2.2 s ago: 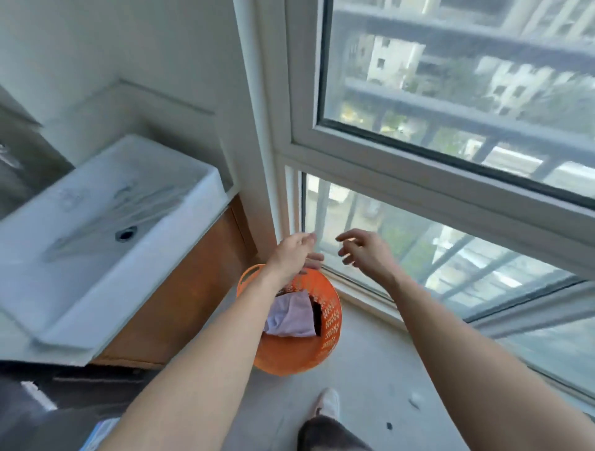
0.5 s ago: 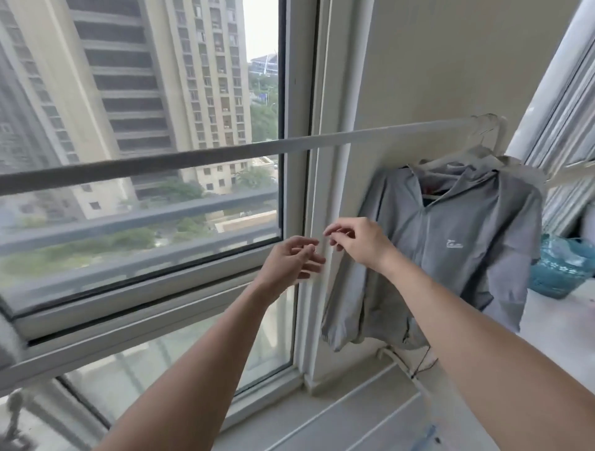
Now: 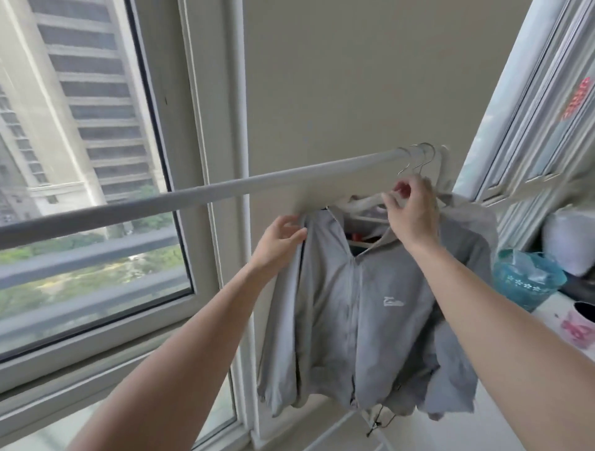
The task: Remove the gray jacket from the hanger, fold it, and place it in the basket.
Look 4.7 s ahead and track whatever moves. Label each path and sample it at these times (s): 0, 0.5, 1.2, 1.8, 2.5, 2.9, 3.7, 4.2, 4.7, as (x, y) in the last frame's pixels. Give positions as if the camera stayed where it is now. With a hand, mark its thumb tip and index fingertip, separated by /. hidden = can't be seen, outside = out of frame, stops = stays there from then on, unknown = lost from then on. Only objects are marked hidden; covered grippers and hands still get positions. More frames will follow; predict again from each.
gray hooded jacket: (370, 312) (404, 290) outside hidden hidden hidden hidden hidden hidden
white hanger with metal hook: (386, 205) (395, 196) (236, 355) hidden hidden hidden hidden hidden hidden
left hand: (305, 235)/(301, 221) (342, 220)/(333, 212) (134, 348)/(142, 342) unknown
right hand: (384, 195)/(393, 192) (385, 183)/(390, 196) (222, 257)/(223, 277) unknown

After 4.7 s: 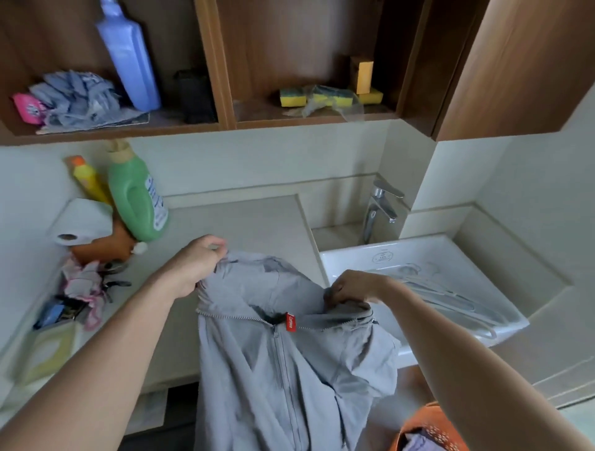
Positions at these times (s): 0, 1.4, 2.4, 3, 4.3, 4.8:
gray hooded jacket: (288, 363) (231, 280) (231, 248) (229, 283) (237, 307) (234, 294)
left hand: (227, 248)/(230, 246) (160, 214)/(161, 182) (188, 166)/(191, 169) (192, 209)/(196, 225) (176, 273)/(158, 269) (164, 243)/(164, 243)
right hand: (329, 303)/(332, 304) (265, 193)/(248, 182) (253, 159)/(257, 162) (257, 214)/(262, 224) (259, 252)/(273, 225) (264, 240)/(277, 224)

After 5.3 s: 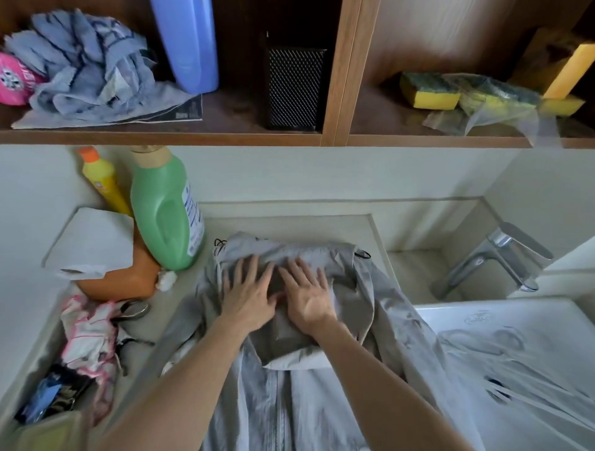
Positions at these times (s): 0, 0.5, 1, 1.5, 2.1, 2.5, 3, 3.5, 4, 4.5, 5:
gray hooded jacket: (290, 353) (287, 353) (295, 360) (297, 339) (291, 307) (295, 321) (306, 351) (315, 409) (301, 393) (303, 377) (288, 346)
left hand: (276, 295)/(269, 263) (263, 290)/(250, 268) (279, 314)/(264, 292) (246, 259)/(234, 249) (273, 246)/(259, 226) (277, 259)/(261, 238) (315, 321)/(303, 288) (408, 293)/(400, 278) (357, 310)/(303, 257) (283, 213)/(300, 222) (206, 178)/(255, 183)
right hand: (287, 290)/(285, 266) (317, 277)/(331, 259) (336, 303)/(347, 289) (339, 265)/(349, 260) (301, 238)/(303, 221) (345, 237)/(340, 233) (457, 369)/(446, 371) (395, 274)/(385, 245) (405, 273)/(408, 247) (337, 278)/(345, 223) (342, 285)/(349, 235)

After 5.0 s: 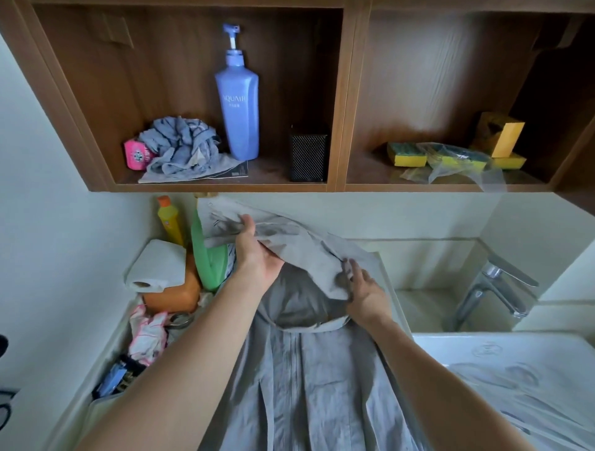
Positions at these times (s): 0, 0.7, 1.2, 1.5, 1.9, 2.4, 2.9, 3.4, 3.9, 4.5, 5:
gray hooded jacket: (302, 344) (306, 357) (297, 346) (305, 342) (303, 345) (300, 353) (294, 352) (301, 344) (303, 341) (308, 344) (320, 342)
left hand: (249, 212)/(281, 216) (229, 302)/(214, 307) (261, 316)/(243, 288) (270, 323)/(248, 299) (265, 332)/(240, 300) (201, 356)/(197, 335) (240, 287)/(238, 292) (204, 285)/(205, 288) (269, 238)/(280, 251) (292, 279)/(273, 227) (297, 246)/(307, 222)
right hand: (347, 302)/(352, 261) (366, 302)/(368, 287) (329, 297)/(335, 282) (357, 298)/(366, 284) (335, 301)/(342, 286) (282, 323)/(274, 310) (214, 315)/(225, 289) (252, 279)/(262, 253) (263, 254)/(267, 235) (335, 249)/(339, 230) (360, 261)/(356, 240)

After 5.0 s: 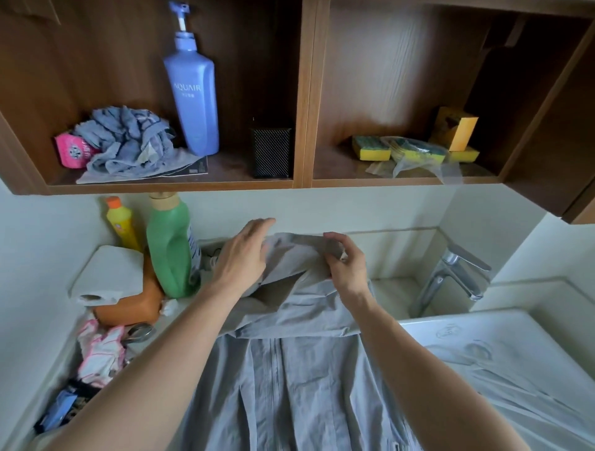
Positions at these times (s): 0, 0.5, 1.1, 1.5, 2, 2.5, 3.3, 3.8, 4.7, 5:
gray hooded jacket: (293, 344) (291, 343) (292, 338) (288, 341) (293, 335) (296, 338) (287, 337) (284, 330) (281, 323) (280, 328)
left hand: (265, 246)/(274, 221) (241, 337)/(241, 314) (214, 315)/(213, 302) (198, 300)/(206, 297) (234, 275)/(218, 247) (223, 317)/(224, 272) (238, 307)/(221, 292) (257, 307)/(246, 292) (231, 262)/(225, 254) (234, 268)/(221, 268)
right hand: (330, 257)/(325, 237) (360, 289)/(368, 292) (351, 292)/(363, 299) (356, 302)/(355, 299) (363, 277)/(363, 295) (387, 301)/(397, 297) (337, 292)/(347, 278) (310, 288)/(312, 272) (336, 256)/(341, 261) (317, 266)/(327, 257)

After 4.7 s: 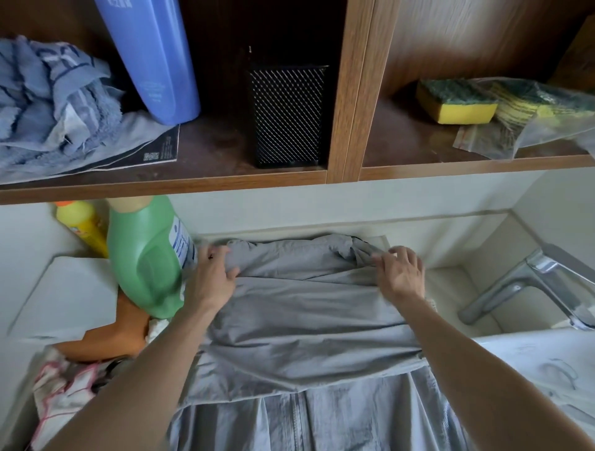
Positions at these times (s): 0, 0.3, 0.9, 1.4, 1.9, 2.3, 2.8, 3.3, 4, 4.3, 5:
gray hooded jacket: (302, 349) (301, 351) (331, 362) outside outside outside outside (322, 391) (331, 359) stops
left hand: (235, 268)/(227, 256) (240, 273)/(223, 272) (222, 270)/(220, 252) (225, 379)/(215, 368) outside/(191, 429) outside/(275, 404) (288, 444)/(257, 380) (282, 355)/(257, 310) (242, 279)/(232, 246) (238, 289)/(228, 259) (197, 348)/(208, 319)
right hand: (374, 257)/(379, 261) (347, 268)/(360, 254) (396, 252)/(387, 230) (433, 345)/(433, 338) (470, 417)/(460, 390) (354, 427)/(353, 374) (387, 380)/(391, 343) (366, 313)/(371, 289) (388, 269)/(399, 245) (387, 277)/(387, 256) (435, 311)/(426, 275)

